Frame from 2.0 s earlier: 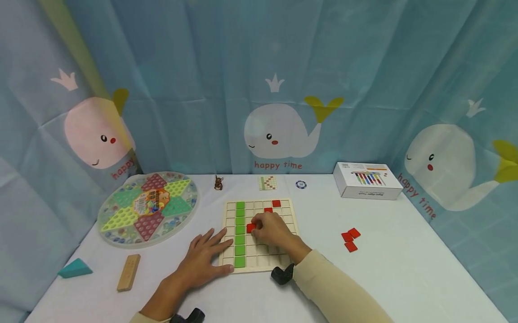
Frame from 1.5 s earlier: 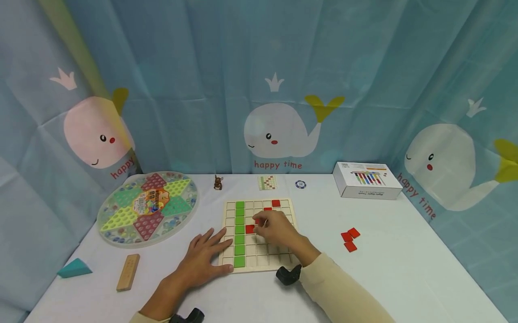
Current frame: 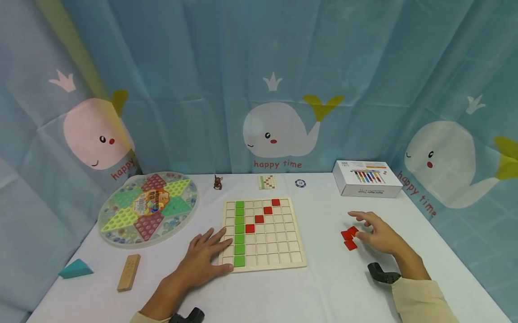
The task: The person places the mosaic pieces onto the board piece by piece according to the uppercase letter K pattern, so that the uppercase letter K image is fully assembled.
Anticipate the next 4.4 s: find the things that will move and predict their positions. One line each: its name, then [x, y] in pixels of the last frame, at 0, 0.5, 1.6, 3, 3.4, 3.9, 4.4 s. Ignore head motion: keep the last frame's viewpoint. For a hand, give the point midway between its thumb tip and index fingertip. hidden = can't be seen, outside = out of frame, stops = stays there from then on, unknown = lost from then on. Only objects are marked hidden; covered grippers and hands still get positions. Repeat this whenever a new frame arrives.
red square mosaic tile: [353, 231] [354, 231] [330, 213] [262, 236] stops
right hand: [350, 226] [352, 234] [327, 217] [256, 238] [254, 239] [273, 221] [315, 219]

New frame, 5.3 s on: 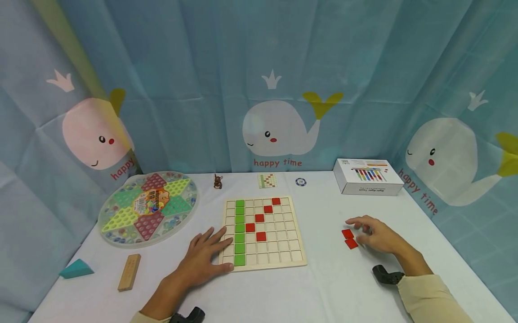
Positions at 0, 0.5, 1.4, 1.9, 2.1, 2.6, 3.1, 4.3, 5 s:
red square mosaic tile: [347, 234] [346, 231] [332, 218] [302, 225] [289, 231] [277, 236] [274, 244] stops
right hand: [349, 232] [344, 234] [329, 222] [298, 230] [285, 234] [273, 241] [271, 249] [318, 233] [347, 247]

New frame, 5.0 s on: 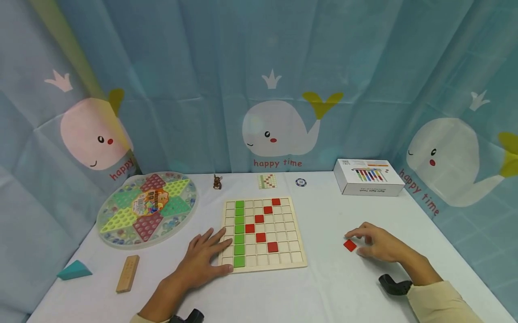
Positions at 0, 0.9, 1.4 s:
red square mosaic tile: [350, 245] [343, 231] [318, 233]
right hand: [347, 248] [341, 234] [317, 236]

